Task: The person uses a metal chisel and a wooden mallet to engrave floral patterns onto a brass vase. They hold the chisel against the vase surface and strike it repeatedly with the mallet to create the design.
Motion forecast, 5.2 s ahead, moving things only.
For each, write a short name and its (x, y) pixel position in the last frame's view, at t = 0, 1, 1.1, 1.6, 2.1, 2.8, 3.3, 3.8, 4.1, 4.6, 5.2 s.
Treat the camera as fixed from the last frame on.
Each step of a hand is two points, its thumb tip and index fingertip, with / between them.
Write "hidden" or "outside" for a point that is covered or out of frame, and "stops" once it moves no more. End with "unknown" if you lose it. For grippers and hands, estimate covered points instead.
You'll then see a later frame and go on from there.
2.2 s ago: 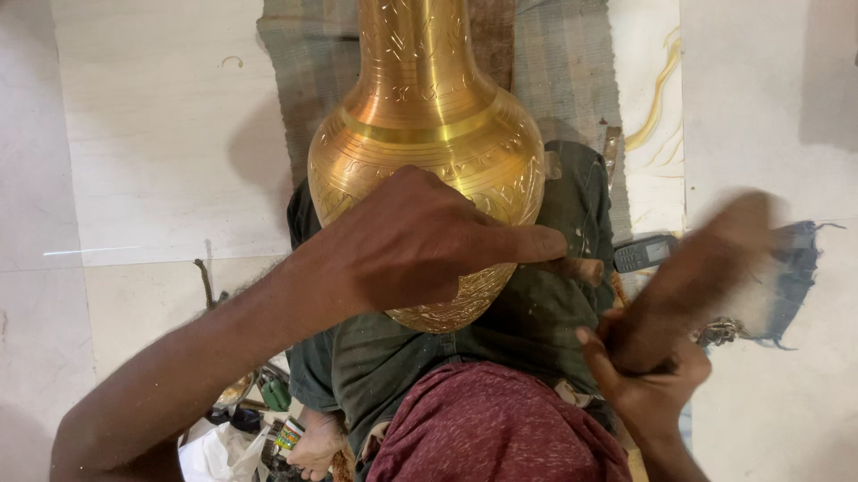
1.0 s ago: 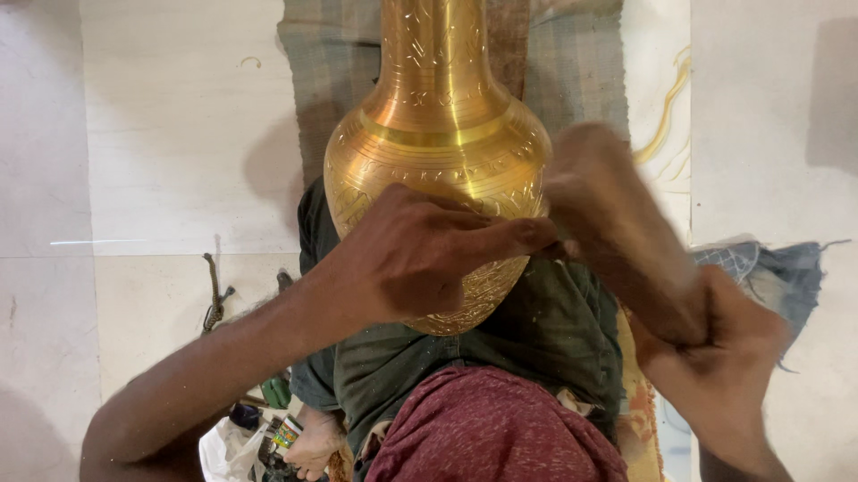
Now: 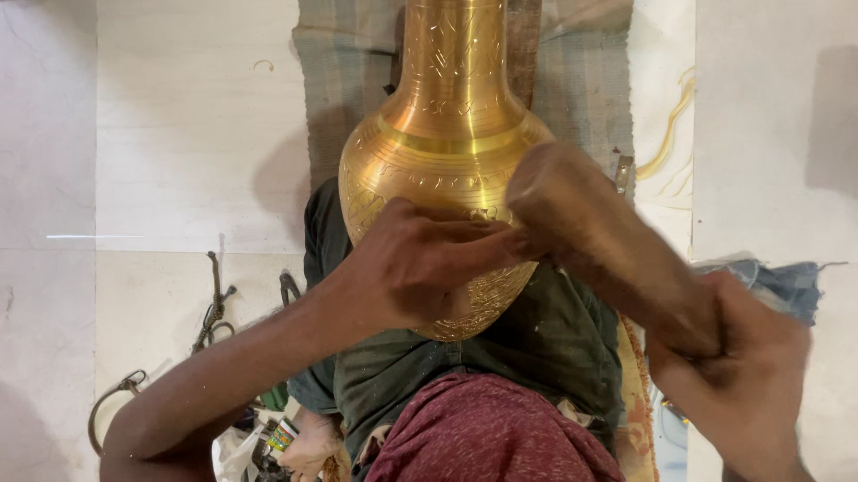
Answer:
wooden mallet: (617, 248) (789, 302) (644, 228) (792, 314) (643, 252) (703, 274) (598, 277) (628, 224) (831, 148) (597, 118) (460, 167)
metal chisel: (534, 250) (557, 254) (557, 249) (553, 257) (544, 256) (411, 194) (499, 224) (529, 237) (527, 230) (491, 218) (464, 234)
engraved brass vase: (449, 161) (451, 157) (449, 158) (453, 156) (450, 157) (442, 155) (450, 159) (440, 165) (447, 154) (446, 164) (439, 207)
left hand: (481, 237)/(549, 238) (489, 240)/(552, 231) (486, 234)/(547, 229) (486, 242)/(542, 241) (492, 239)/(541, 237) (441, 226)/(425, 172) (468, 224)/(499, 202) (450, 253)/(514, 213) (463, 247)/(511, 204) (440, 247)/(475, 201) (464, 259)/(463, 209)
right hand: (650, 325)/(663, 298) (651, 305)/(681, 291) (647, 309)/(670, 290) (660, 301)/(681, 292) (650, 316)/(673, 293) (600, 336)/(611, 332) (557, 346)/(573, 343) (677, 304)/(683, 287) (649, 262)/(669, 247) (656, 243)/(668, 217) (636, 237)/(664, 192)

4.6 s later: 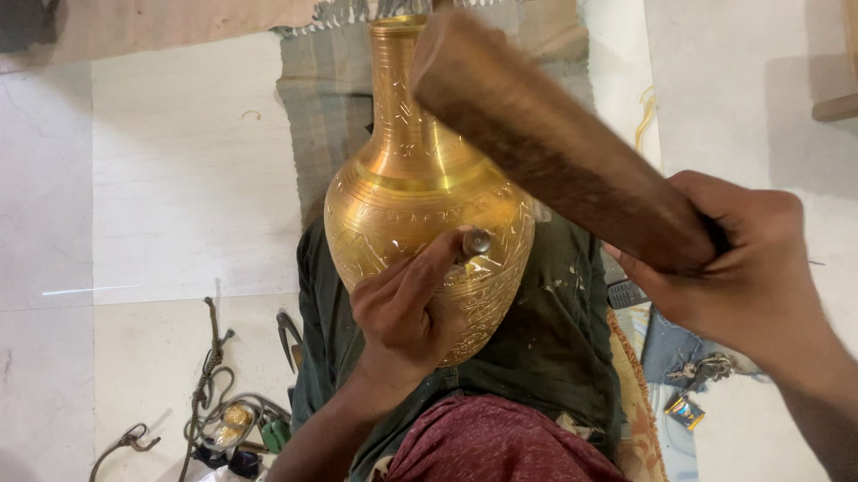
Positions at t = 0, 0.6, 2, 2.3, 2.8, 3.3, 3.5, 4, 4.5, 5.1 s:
wooden mallet: (563, 145) (439, 201) (296, 354) (514, 182) (589, 299) (651, 298) (605, 302) (634, 325) (652, 290) (744, 251)
metal chisel: (473, 245) (450, 262) hidden (359, 250) (524, 251) (537, 277) (534, 274) (532, 268) (532, 263) (542, 264)
engraved brass vase: (426, 198) (424, 239) (424, 196) (423, 202) (423, 192) stops
left hand: (429, 277)/(456, 231) (453, 286)/(446, 239) (436, 294)/(416, 286) (410, 272)/(377, 252) (457, 263)/(541, 228) (451, 270)/(541, 255) (457, 267)/(541, 259) (447, 268)/(538, 256) (443, 268)/(535, 247) (444, 273)/(535, 247)
right hand: (631, 255)/(639, 230) (609, 253)/(628, 209) (550, 311)/(555, 258) (550, 278)/(566, 259) (544, 365)/(557, 359) (582, 346)/(598, 339) (592, 349)/(601, 337) (601, 346)/(613, 345) (604, 335)/(623, 351) (605, 333)/(620, 327)

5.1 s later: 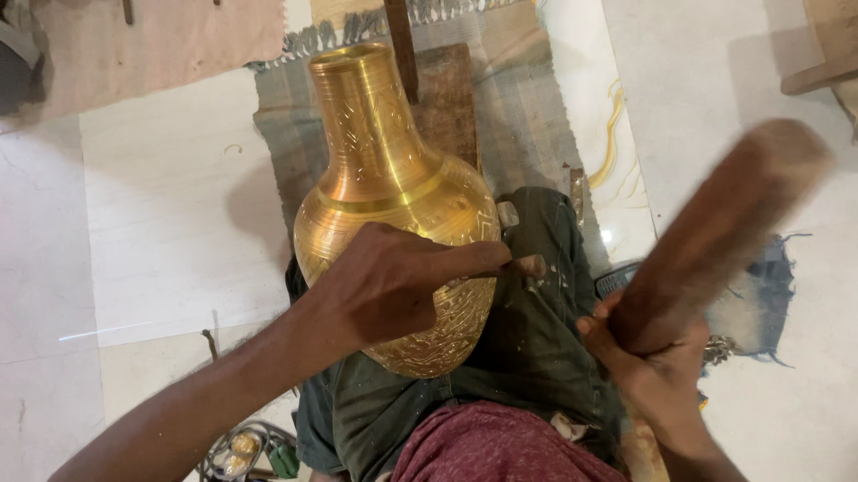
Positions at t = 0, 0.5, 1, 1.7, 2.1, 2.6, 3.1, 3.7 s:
wooden mallet: (717, 234) (588, 244) (674, 218) (705, 169) (598, 214) (703, 159) (730, 148) (545, 217)
metal chisel: (515, 268) (499, 261) (503, 254) (496, 250) (497, 252) (484, 253) stops
left hand: (422, 286)/(505, 252) (429, 287)/(498, 246) (426, 284)/(493, 246) (424, 286)/(484, 240) (422, 289)/(483, 240) (414, 285)/(473, 238) stops
right hand: (593, 329)/(606, 322) (593, 308)/(611, 312) (596, 307)/(606, 303) (594, 292)/(603, 284) (593, 294)/(606, 286) (587, 281)/(601, 270) (596, 283)/(605, 269) (598, 283)/(607, 278)

